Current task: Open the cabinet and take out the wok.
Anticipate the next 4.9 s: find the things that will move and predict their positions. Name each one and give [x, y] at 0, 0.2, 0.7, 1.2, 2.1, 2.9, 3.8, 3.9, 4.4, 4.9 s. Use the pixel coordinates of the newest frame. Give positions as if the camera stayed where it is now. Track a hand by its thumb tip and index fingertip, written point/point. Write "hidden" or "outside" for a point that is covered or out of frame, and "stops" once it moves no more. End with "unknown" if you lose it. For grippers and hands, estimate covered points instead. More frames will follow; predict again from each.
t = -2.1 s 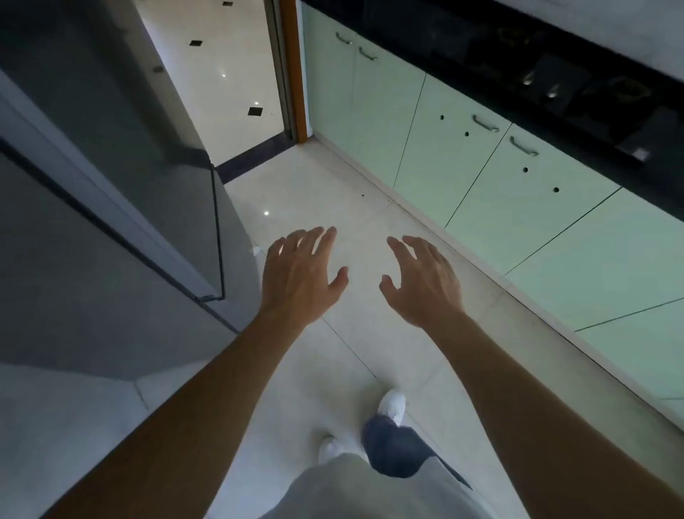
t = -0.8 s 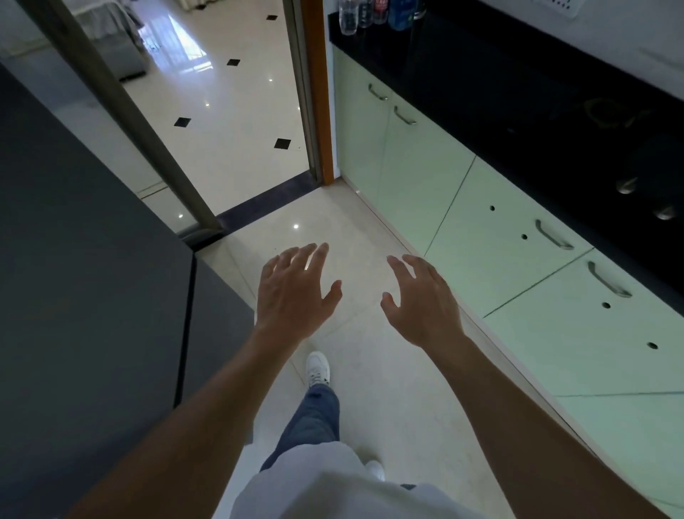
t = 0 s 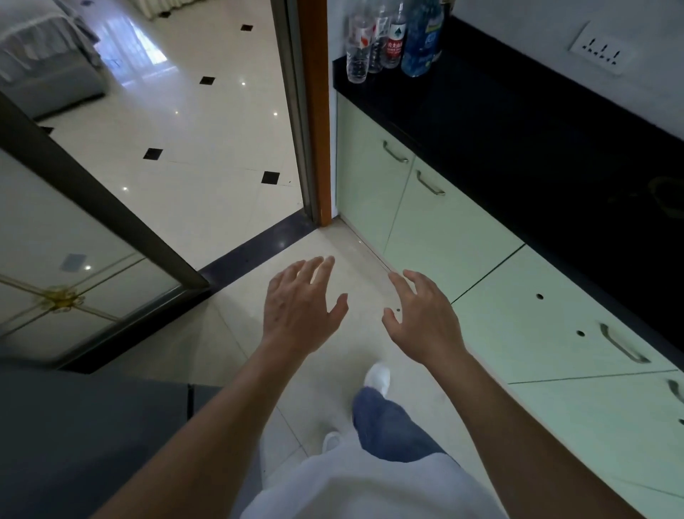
pale green cabinet door: [371, 180] [371, 180] [371, 180] [371, 180] [377, 186] [358, 185] [321, 172] [322, 169] [311, 170] [294, 167]
pale green cabinet door: [447, 233] [447, 233] [447, 233] [447, 233] [445, 224] [440, 231] [429, 255] [430, 255] [438, 266] [454, 288]
left hand: [346, 295]/[327, 260] [346, 253]/[330, 222] [386, 154]/[373, 132] [403, 135]/[397, 122] [395, 161]/[407, 144] [346, 182]/[366, 166] [300, 166]/[310, 137] [300, 172]/[325, 158] [309, 189]/[321, 172] [311, 192]/[320, 179]
right hand: [388, 311]/[396, 276] [382, 270]/[390, 241] [412, 169]/[418, 150] [432, 158]/[444, 144] [404, 183]/[423, 175] [384, 221]/[398, 211] [382, 269]/[421, 260] [383, 276]/[413, 252] [383, 271]/[410, 265] [398, 297]/[425, 292]

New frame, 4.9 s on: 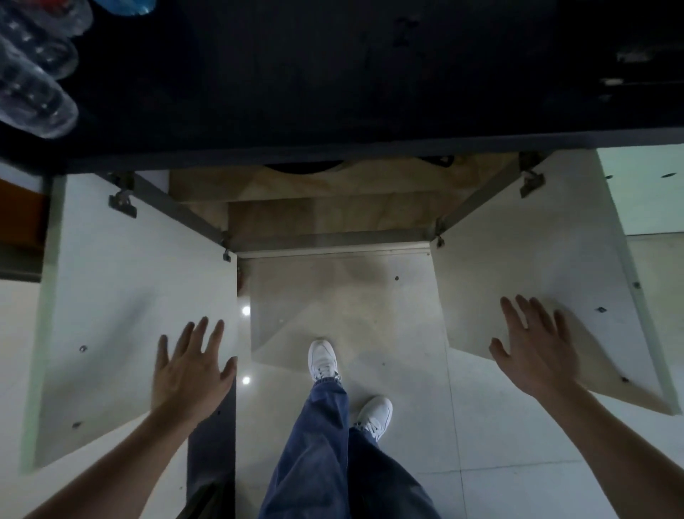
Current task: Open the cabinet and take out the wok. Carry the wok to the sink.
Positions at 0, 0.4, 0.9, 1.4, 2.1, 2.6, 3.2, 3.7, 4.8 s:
black wok with long handle: [306, 167] [306, 167] [306, 167] [329, 161] [344, 169] [349, 179] [350, 223] [374, 312] outside
left hand: [235, 359]/[216, 321] [358, 264]/[358, 227] [397, 189]/[405, 142] [397, 215]/[388, 191] [387, 212]/[388, 210] [382, 224]/[385, 222] [388, 319]/[393, 313] [409, 466]/[414, 451] outside
right hand: [498, 353]/[512, 311] [453, 247]/[470, 214] [417, 169]/[430, 139] [398, 219]/[403, 211] [366, 239]/[367, 242] [369, 235]/[372, 261] [367, 336]/[372, 365] [377, 492]/outside outside

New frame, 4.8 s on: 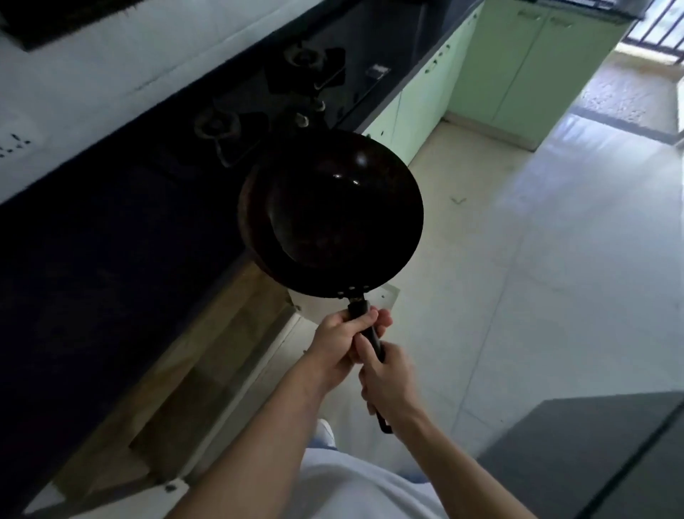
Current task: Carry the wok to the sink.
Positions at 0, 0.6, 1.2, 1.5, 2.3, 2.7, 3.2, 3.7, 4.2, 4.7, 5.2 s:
black wok with long handle: [331, 214] [437, 173] [562, 105] [577, 89] [567, 17] [578, 4] outside outside outside outside outside
left hand: [378, 317]/[387, 315] [451, 276]/[455, 279] [568, 194]/[568, 199] [582, 173]/[580, 179] [569, 76]/[567, 86] [583, 57]/[582, 61] [612, 27]/[611, 30] [602, 11]/[602, 11] outside outside outside
right hand: [359, 340]/[358, 370] [433, 284]/[424, 309] [559, 200]/[553, 224] [574, 175]/[573, 194] [558, 81]/[552, 93] [572, 62]/[568, 74] [604, 33]/[605, 43] [595, 13]/[595, 22] outside outside outside

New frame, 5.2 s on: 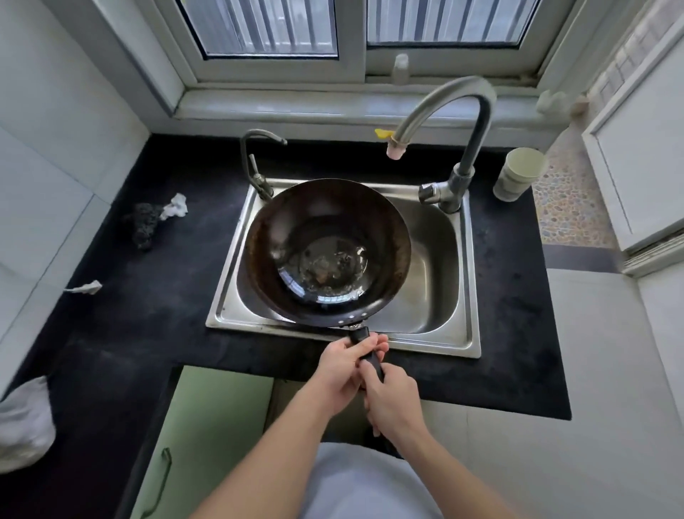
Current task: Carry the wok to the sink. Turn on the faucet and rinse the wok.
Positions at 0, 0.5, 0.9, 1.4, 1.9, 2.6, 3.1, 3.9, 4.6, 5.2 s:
black wok with long handle: [329, 253] [337, 250] [342, 251] [342, 245] [347, 246] [353, 247] [354, 247] [352, 246] [340, 251] [337, 253]
left hand: [376, 342]/[384, 342] [367, 343]/[373, 345] [353, 350]/[364, 359] [350, 347]/[358, 357] [353, 343]/[357, 351] [353, 338]/[360, 345] [354, 338]/[360, 347] [352, 339]/[360, 347] [355, 349]/[360, 355] [355, 352]/[360, 355]
right hand: [363, 363]/[363, 391] [349, 363]/[341, 385] [341, 359]/[329, 379] [340, 357]/[324, 370] [408, 295]/[409, 303] [426, 214]/[428, 187] [420, 214]/[425, 186] [416, 215]/[424, 187] [318, 380]/[330, 393] [337, 363]/[325, 380]

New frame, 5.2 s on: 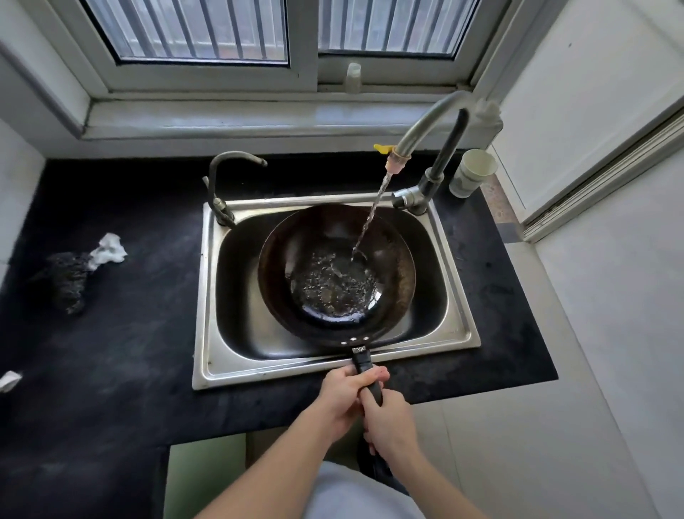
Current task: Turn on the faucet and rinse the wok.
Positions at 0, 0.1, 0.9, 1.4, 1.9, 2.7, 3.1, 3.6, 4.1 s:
black wok with long handle: [337, 275] [337, 276] [338, 282] [325, 266] [343, 274] [310, 274] [309, 267] [324, 266] [357, 286]
left hand: [383, 375]/[385, 375] [381, 372]/[386, 374] [403, 377]/[406, 372] [397, 351]/[400, 352] [411, 361]/[412, 361] [389, 357]/[388, 358] [386, 354]/[385, 354] [398, 350]/[399, 352] [422, 367]/[425, 370]
right hand: [365, 391]/[360, 413] [367, 390]/[361, 413] [398, 393]/[399, 429] [389, 369]/[393, 399] [402, 380]/[406, 408] [379, 381]/[388, 407] [382, 374]/[392, 403] [392, 369]/[402, 394] [412, 386]/[426, 410]

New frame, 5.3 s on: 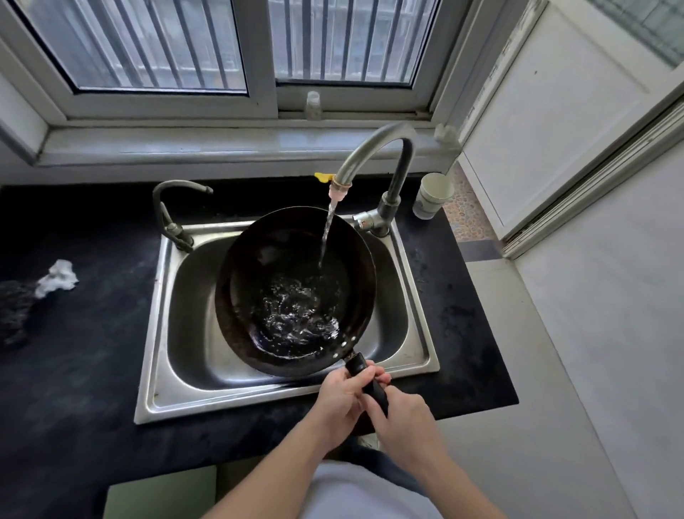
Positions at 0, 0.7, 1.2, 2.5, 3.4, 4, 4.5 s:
black wok with long handle: [296, 291] [271, 302] [286, 312] [256, 306] [258, 305] [240, 307] [224, 307]
left hand: [376, 373]/[376, 368] [352, 378]/[353, 379] [361, 391]/[362, 392] [328, 402]/[329, 394] [331, 400]/[328, 394] [314, 402]/[309, 397] [301, 404]/[301, 398]
right hand: [364, 394]/[379, 411] [341, 400]/[352, 421] [351, 409]/[361, 430] [313, 429]/[324, 436] [319, 419]/[327, 421] [303, 425]/[303, 429] [289, 431]/[293, 455]

